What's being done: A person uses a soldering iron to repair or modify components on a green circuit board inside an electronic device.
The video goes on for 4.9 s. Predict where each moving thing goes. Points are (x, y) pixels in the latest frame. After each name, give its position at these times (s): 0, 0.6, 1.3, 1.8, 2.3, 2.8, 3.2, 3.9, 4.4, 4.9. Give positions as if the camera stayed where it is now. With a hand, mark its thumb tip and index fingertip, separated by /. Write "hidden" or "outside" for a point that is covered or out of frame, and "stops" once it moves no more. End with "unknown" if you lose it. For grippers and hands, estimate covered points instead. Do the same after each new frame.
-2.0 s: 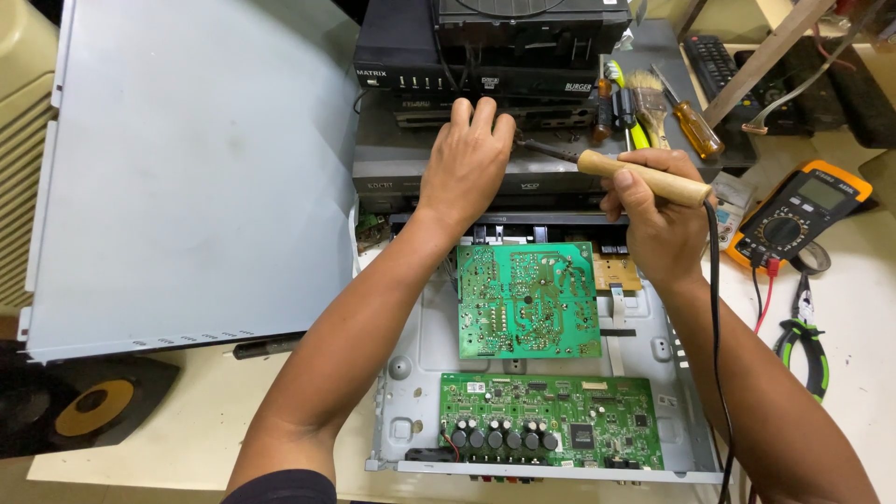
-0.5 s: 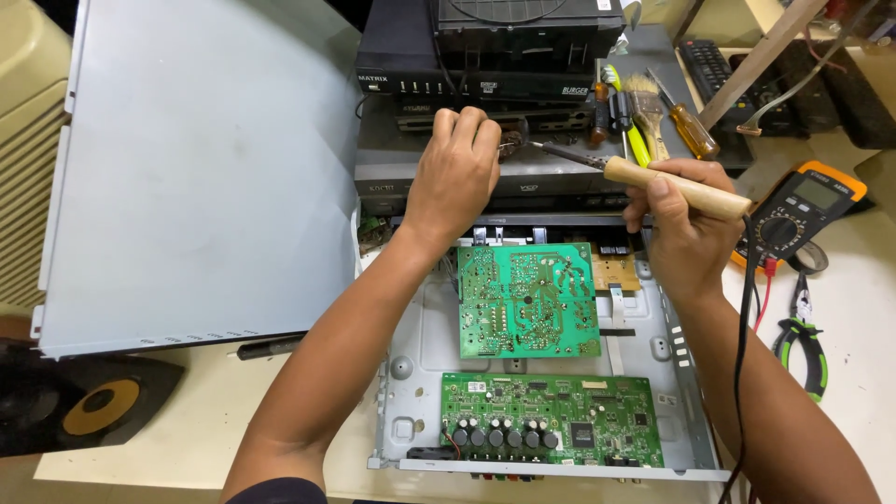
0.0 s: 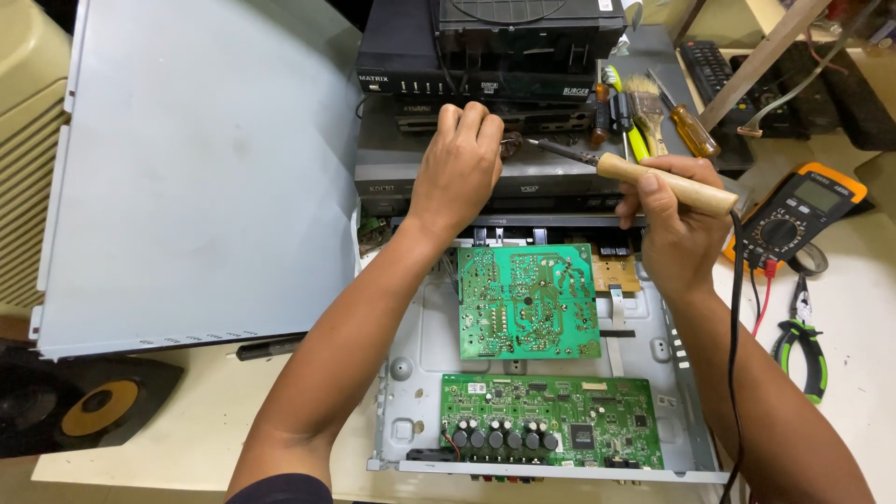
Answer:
wooden-handled soldering iron: (622, 169) (651, 227) (644, 275) (644, 284) (645, 287) (640, 287) stops
green solder wire spool: hidden (442, 196) (485, 250) (494, 243) (504, 237) stops
left hand: (485, 143)/(489, 138) (457, 189)/(456, 185) (493, 250)/(490, 248) (504, 256)/(499, 254) (508, 256)/(505, 254) stops
right hand: (650, 174)/(648, 169) (685, 233)/(677, 226) (680, 282)/(669, 272) (678, 286)/(667, 278) (678, 291)/(666, 279) (672, 290)/(662, 280) stops

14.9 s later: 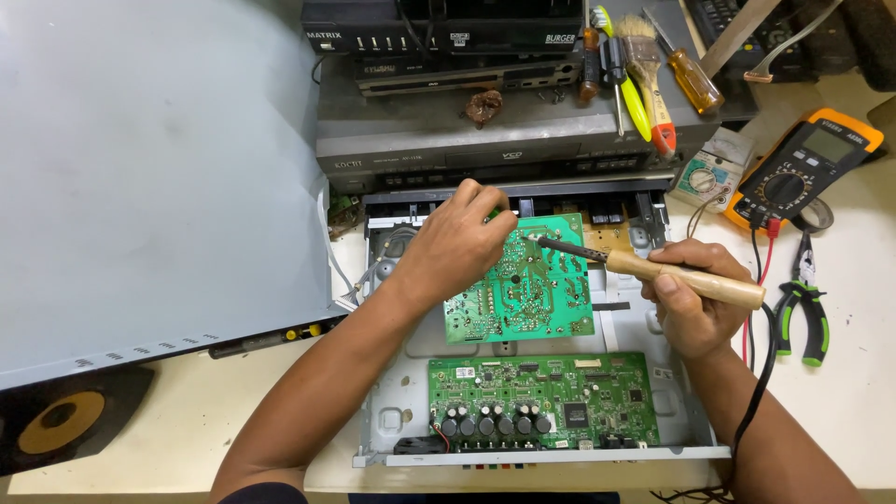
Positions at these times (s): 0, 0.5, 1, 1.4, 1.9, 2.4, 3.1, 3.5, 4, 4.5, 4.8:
wooden-handled soldering iron: (631, 265) (634, 265) (633, 265) (648, 258) (665, 240) (669, 192) (602, 120) (598, 120) (598, 116) (608, 117) (612, 121)
green solder wire spool: (493, 214) (491, 215) (490, 214) (473, 204) (415, 279) (406, 279) stops
left hand: (491, 224)/(495, 227) (493, 223)/(493, 227) (496, 223)/(494, 227) (497, 218)/(489, 221) (438, 272)/(435, 271) (429, 275)/(427, 270) stops
right hand: (665, 278)/(658, 257) (667, 277)/(660, 258) (667, 275)/(660, 258) (685, 271)/(676, 252) (710, 236)/(693, 240) (715, 190)/(702, 193) (638, 110)/(640, 113) (633, 111)/(637, 112) (635, 102)/(637, 108) (651, 99)/(647, 112) (658, 105)/(653, 120)

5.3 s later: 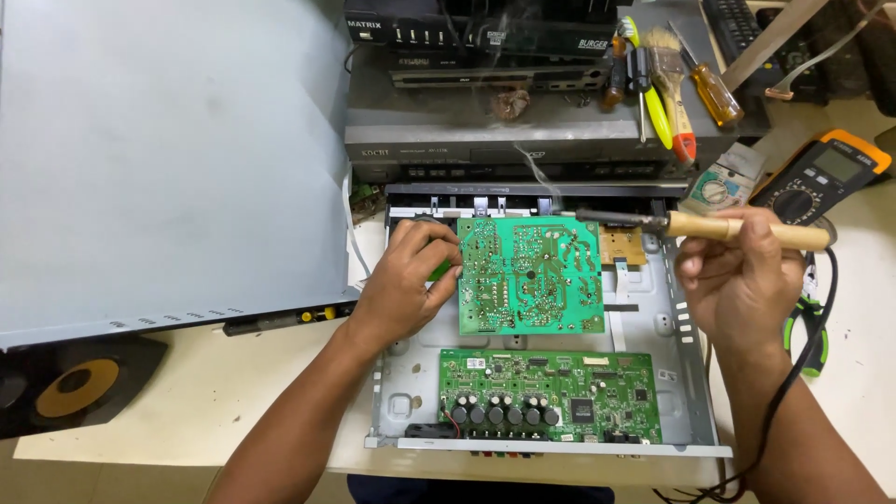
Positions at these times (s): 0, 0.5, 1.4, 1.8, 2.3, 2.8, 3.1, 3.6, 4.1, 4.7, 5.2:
wooden-handled soldering iron: (690, 225) (705, 288) (694, 298) (697, 300) (696, 301) (692, 303) (691, 308) (694, 316) (689, 321) (677, 337) (678, 337)
green solder wire spool: (440, 270) (461, 283) (453, 280) stops
left hand: (458, 267)/(456, 261) (479, 277)/(476, 271) (470, 278)/(469, 272) stops
right hand: (756, 214)/(718, 223) (755, 295)/(730, 279) (740, 306)/(720, 288) (743, 309)/(725, 291) (743, 311)/(725, 291) (738, 313)/(721, 294) (737, 327)/(722, 302) (737, 336)/(726, 311) (728, 341)/(722, 317) (716, 365)/(714, 335) (717, 363)/(711, 333)

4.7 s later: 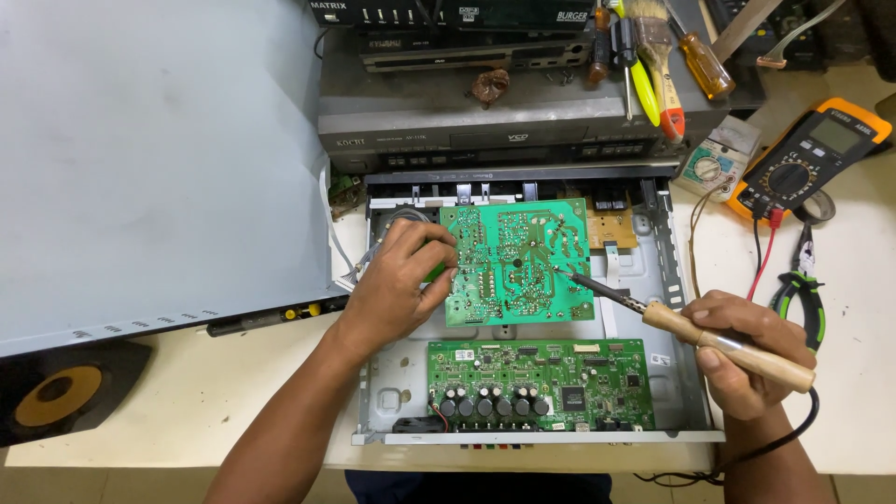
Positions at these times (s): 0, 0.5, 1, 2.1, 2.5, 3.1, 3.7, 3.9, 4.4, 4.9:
right hand: (707, 350)/(705, 319) (708, 349)/(702, 317) (708, 349)/(705, 317) (713, 347)/(709, 317) (713, 348)/(707, 317) (715, 343)/(710, 315) (717, 343)/(712, 314) (714, 343)/(712, 321) (719, 343)/(715, 314) (723, 340)/(715, 315)

